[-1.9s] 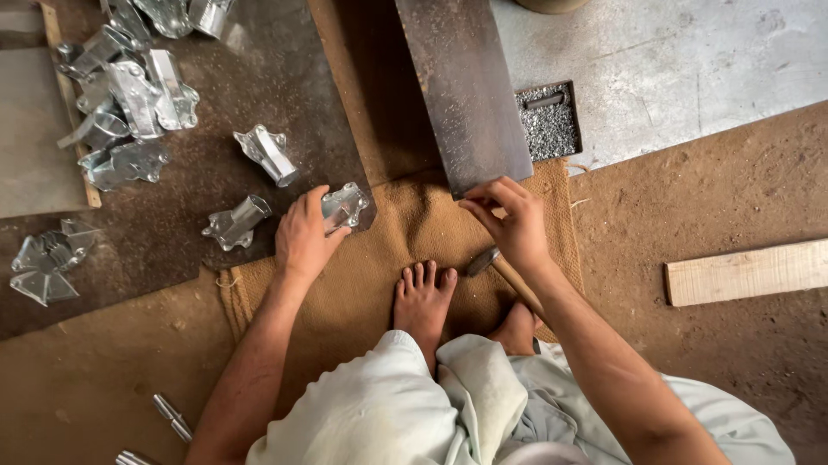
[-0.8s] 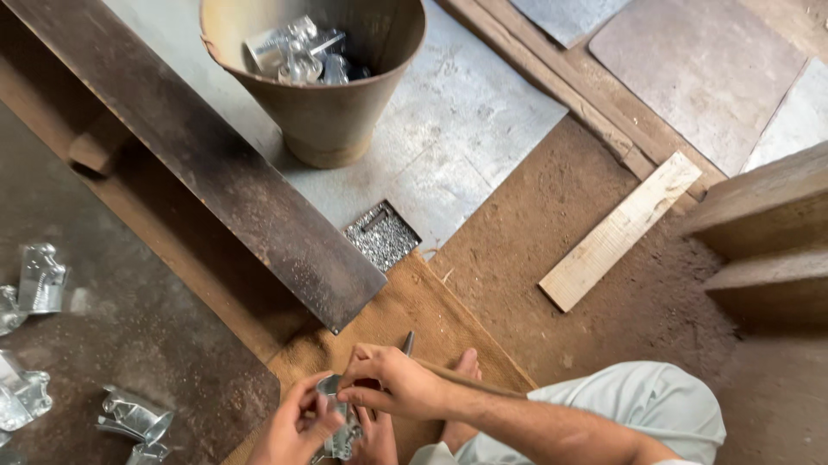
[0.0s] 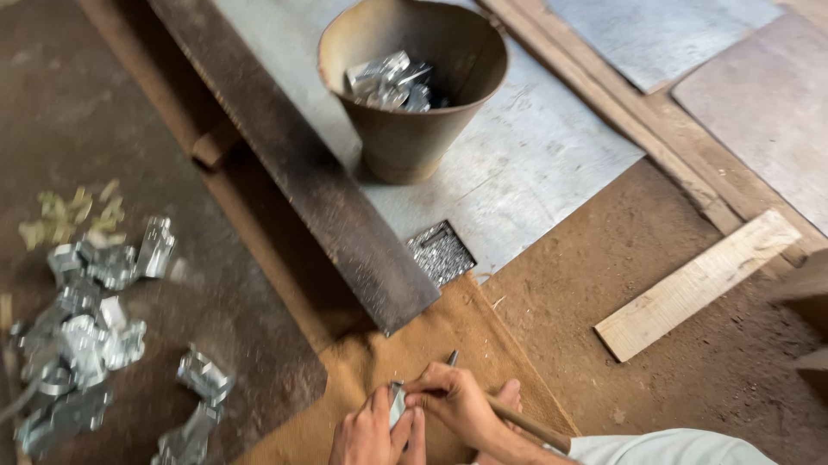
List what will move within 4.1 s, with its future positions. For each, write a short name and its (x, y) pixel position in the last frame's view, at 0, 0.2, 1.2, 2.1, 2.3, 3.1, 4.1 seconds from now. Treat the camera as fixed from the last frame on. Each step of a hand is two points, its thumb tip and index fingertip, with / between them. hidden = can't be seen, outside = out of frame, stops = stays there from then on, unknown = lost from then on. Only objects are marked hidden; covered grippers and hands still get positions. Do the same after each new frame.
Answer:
wooden-handled hammer: (498, 409) (498, 409) (443, 353) (429, 361) (456, 351) (423, 397) (423, 397)
shiny metal bracket: (396, 406) (393, 388) (387, 343) (392, 347) (392, 345) (384, 386) (360, 383)
left hand: (411, 411)/(389, 380) (404, 395)/(384, 386) (398, 346)/(375, 346) (401, 350)/(380, 350) (400, 346)/(376, 344) (387, 374)/(376, 356) (360, 374)/(349, 377)
right hand: (408, 402)/(405, 391) (443, 393)/(444, 373) (471, 390)/(486, 385) (450, 394)/(461, 389) (459, 372)/(472, 369) (502, 386)/(491, 382) (362, 302)/(367, 298)

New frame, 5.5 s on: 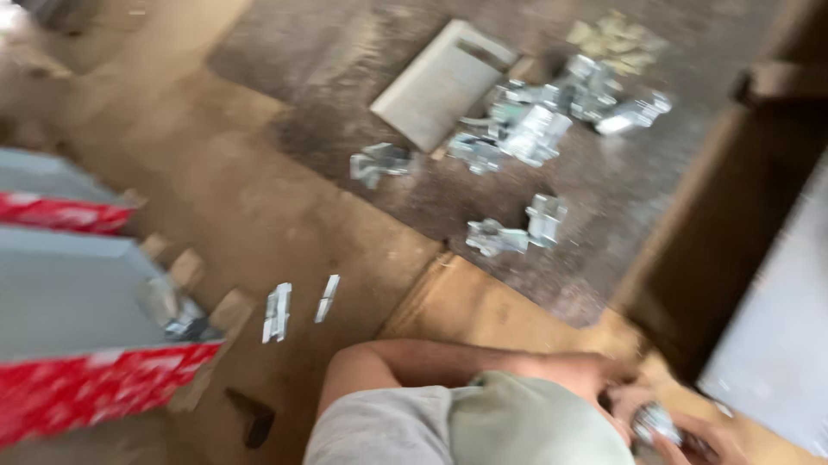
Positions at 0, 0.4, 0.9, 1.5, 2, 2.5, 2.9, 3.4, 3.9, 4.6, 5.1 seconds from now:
wooden-handled hammer: outside outside outside outside outside outside outside (795, 462) outside outside outside
shiny metal bracket: (653, 424) (682, 433) (736, 362) (735, 358) (733, 351) (691, 344) (676, 326) (685, 353) (689, 375) (686, 381) (680, 377)
left hand: (614, 430)/(631, 391) (681, 450)/(685, 424) (742, 388)/(743, 364) (755, 389)/(761, 360) (743, 381)/(748, 355) (689, 367)/(698, 350) (682, 356)/(679, 347) (694, 387)/(699, 372) (690, 395)/(687, 381) (682, 397)/(680, 383) (681, 399)/(682, 386)
right hand: (656, 405)/(665, 392) outside outside outside outside outside outside outside outside outside outside

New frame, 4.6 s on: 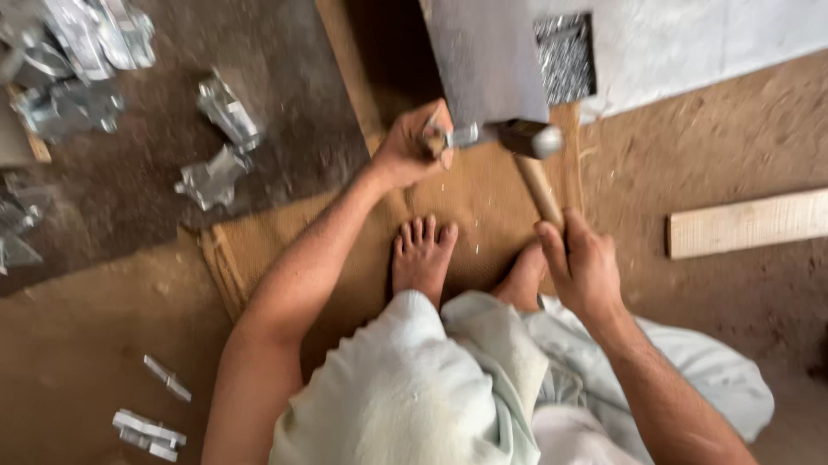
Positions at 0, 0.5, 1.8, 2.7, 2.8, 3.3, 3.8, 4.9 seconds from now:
wooden-handled hammer: (537, 183) (515, 175) (526, 216) stops
shiny metal bracket: (442, 138) (437, 141) (395, 132) (483, 218) (485, 221) (454, 115) (447, 89) (469, 102)
left hand: (451, 153)/(440, 146) (451, 156)/(443, 147) (412, 161)/(416, 157) (489, 262)/(460, 241) (488, 264)/(464, 246) (451, 149)/(437, 101) (450, 127)/(435, 65) (464, 132)/(464, 77)
right hand: (535, 221)/(548, 227) (531, 218)/(549, 224) (522, 238)/(533, 229) (493, 246)/(467, 198) (492, 245)/(468, 201) (501, 214)/(495, 225) (484, 136)/(488, 130) (501, 165)/(501, 159)

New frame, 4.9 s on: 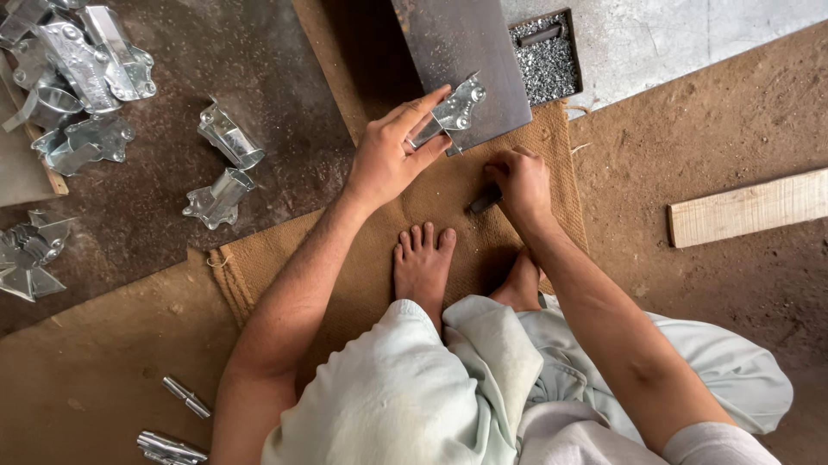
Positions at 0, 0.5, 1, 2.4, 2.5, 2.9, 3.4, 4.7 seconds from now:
wooden-handled hammer: (502, 213) (502, 213) (502, 213) (502, 213) (502, 213) (528, 224) (537, 177) (633, 182)
shiny metal bracket: (452, 111) (445, 97) (450, 98) (440, 79) (438, 81) (448, 88) (450, 97) (469, 102)
left hand: (449, 139)/(445, 87) (443, 131)/(433, 77) (447, 129)/(438, 76) (425, 110)/(423, 74) (425, 112)/(423, 75) (436, 121)/(436, 69) (446, 125)/(447, 73) (462, 130)/(468, 82)
right hand: (493, 168)/(492, 162) (507, 148)/(509, 144) (504, 181)/(513, 170) (456, 122)/(476, 114) (467, 142)/(484, 125) (534, 263)/(550, 249) (536, 231)/(541, 246) (561, 202)/(555, 217)

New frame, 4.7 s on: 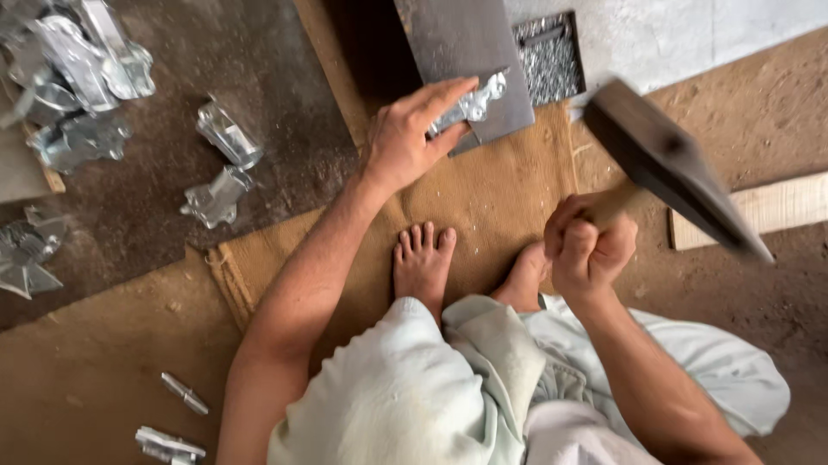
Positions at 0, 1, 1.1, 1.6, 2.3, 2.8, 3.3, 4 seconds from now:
wooden-handled hammer: (634, 187) (524, 232) (524, 232) (526, 228) (566, 159) (536, 191) (501, 229) (508, 238)
shiny metal bracket: (471, 103) (429, 100) (431, 95) (454, 121) (453, 131) (456, 124) (391, 127) (425, 81)
left hand: (464, 131)/(471, 83) (418, 136)/(411, 88) (419, 132)/(413, 83) (444, 149)/(441, 104) (454, 154)/(453, 105) (454, 144)/(462, 92) (380, 105)/(377, 92) (424, 49)/(422, 58)
right hand: (561, 205)/(555, 220) (471, 115)/(494, 112) (462, 120)/(491, 106) (518, 242)/(521, 235) (550, 184)/(566, 191) (517, 196)/(528, 207) (492, 205)/(495, 199) (498, 244)/(514, 224)

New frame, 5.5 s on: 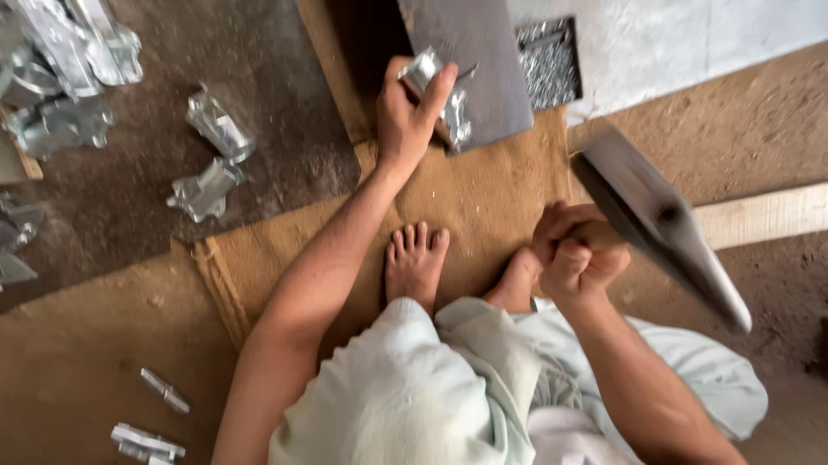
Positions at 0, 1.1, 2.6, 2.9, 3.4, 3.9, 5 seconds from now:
wooden-handled hammer: (621, 232) (502, 231) (509, 174) (542, 170) (514, 181) (503, 241) (503, 241)
shiny metal bracket: (440, 96) (413, 110) (436, 106) (441, 114) (436, 108) hidden hidden
left hand: (449, 78)/(433, 78) (412, 71)/(408, 76) (450, 82)/(428, 87) (456, 80)/(424, 100) (455, 63)/(429, 77) (434, 250)/(441, 231) (424, 260)/(425, 246)
right hand: (539, 228)/(542, 220) (440, 129)/(456, 119) (510, 209)/(514, 227) (523, 210)/(531, 215) (503, 211)/(521, 221) (490, 276)/(500, 265) (451, 255)/(451, 241)

